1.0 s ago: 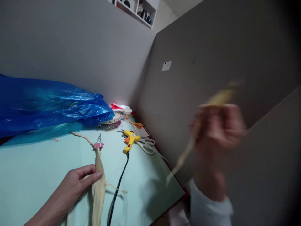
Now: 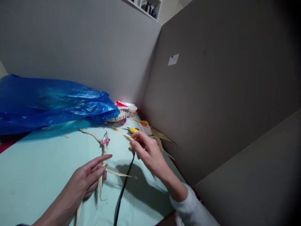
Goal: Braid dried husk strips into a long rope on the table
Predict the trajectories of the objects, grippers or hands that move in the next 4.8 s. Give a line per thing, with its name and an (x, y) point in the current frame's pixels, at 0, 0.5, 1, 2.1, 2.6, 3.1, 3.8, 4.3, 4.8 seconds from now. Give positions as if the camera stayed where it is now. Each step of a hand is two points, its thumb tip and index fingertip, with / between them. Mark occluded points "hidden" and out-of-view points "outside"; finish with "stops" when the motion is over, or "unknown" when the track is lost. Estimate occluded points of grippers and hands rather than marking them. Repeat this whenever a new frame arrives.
narrow husk strip: (134, 142) (119, 156) (115, 164) (112, 159) (113, 161) (113, 159) (117, 165) (114, 166) (115, 162)
left hand: (110, 164)/(110, 159) (109, 165)/(106, 168) (107, 166)/(106, 163) unknown
right hand: (130, 142)/(129, 144) (118, 157)/(120, 159) (119, 166)/(116, 171) (114, 160)/(110, 163) (114, 160)/(115, 165) (115, 158)/(113, 163) (115, 165)/(109, 170) (114, 169)/(109, 173) (116, 169)/(103, 167)

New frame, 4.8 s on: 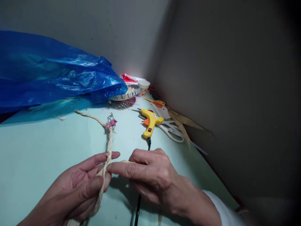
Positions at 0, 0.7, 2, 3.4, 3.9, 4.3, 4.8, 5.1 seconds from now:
narrow husk strip: (125, 162) (122, 173) hidden hidden hidden hidden hidden hidden
right hand: (128, 174)/(107, 170) (121, 170)/(112, 165) (113, 167)/(118, 173) (118, 177)/(116, 172) (120, 175)/(117, 171) (124, 182)/(116, 169) (125, 171)/(120, 164) (120, 171)/(117, 166)

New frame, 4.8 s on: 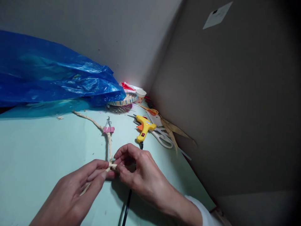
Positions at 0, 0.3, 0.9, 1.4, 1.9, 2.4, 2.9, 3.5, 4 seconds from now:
braided husk rope: (110, 149) (109, 149) (109, 149) (110, 149) (110, 149) (109, 151) (109, 150) (101, 156) (105, 156)
narrow husk strip: hidden hidden hidden (157, 204) (157, 209) hidden hidden outside (153, 197)
left hand: (109, 167)/(110, 167) (109, 167)/(109, 167) (112, 166)/(108, 170) (116, 168)/(107, 167) (113, 172)/(106, 166) (115, 172)/(110, 171) (116, 172)/(114, 163) (106, 175)/(98, 174) (111, 170)/(105, 176)
right hand: (119, 170)/(114, 163) (114, 169)/(112, 165) (114, 169)/(112, 162) (118, 166)/(113, 161) (122, 165)/(120, 174) (106, 200)/(103, 205) (111, 176)/(106, 173) (109, 176)/(106, 192) (132, 144)/(125, 145)

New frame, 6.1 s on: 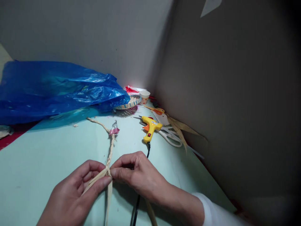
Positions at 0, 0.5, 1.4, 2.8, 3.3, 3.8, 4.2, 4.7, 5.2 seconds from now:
left hand: (111, 174)/(104, 172) (114, 172)/(107, 171) (115, 173)/(111, 171) unknown
right hand: (112, 174)/(107, 182) (114, 173)/(108, 179) (111, 172)/(114, 183) (121, 166)/(121, 172) (111, 185)/(109, 181) (113, 190)/(105, 171) (113, 175)/(107, 170) (96, 184)/(103, 176) (103, 172)/(110, 180)

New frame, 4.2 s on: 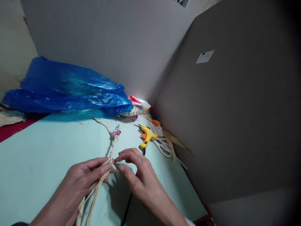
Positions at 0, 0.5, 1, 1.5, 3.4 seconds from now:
braided husk rope: (113, 148) (114, 149) (114, 149) (116, 150) (122, 148)
left hand: (115, 163)/(115, 158) (116, 165)/(114, 160) (113, 164)/(111, 163) (116, 165)/(111, 168) (124, 159)/(121, 159)
right hand: (118, 167)/(113, 163) (107, 171)/(108, 168) (110, 165)/(113, 173) (109, 163)/(115, 169) (122, 159)/(122, 168)

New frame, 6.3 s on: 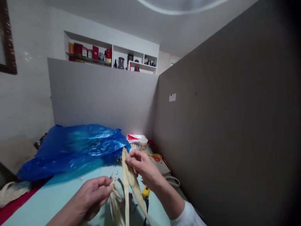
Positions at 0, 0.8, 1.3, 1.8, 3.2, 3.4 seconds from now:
braided husk rope: (114, 182) (105, 182) (110, 178) hidden (105, 180) (104, 180)
wide split husk leaf: (129, 177) (117, 198) (112, 211) (118, 204) (99, 215) (98, 214)
pink binder clip: (130, 196) (123, 183) (120, 177) hidden (117, 180) (117, 180)
left hand: (115, 182)/(111, 194) (107, 188)/(103, 198) (111, 197)/(107, 194) unknown
right hand: (123, 158)/(128, 160) (110, 191)/(112, 186) (102, 198)/(112, 201) (117, 179)/(120, 184) (90, 222)/(97, 200) (89, 222)/(98, 199)

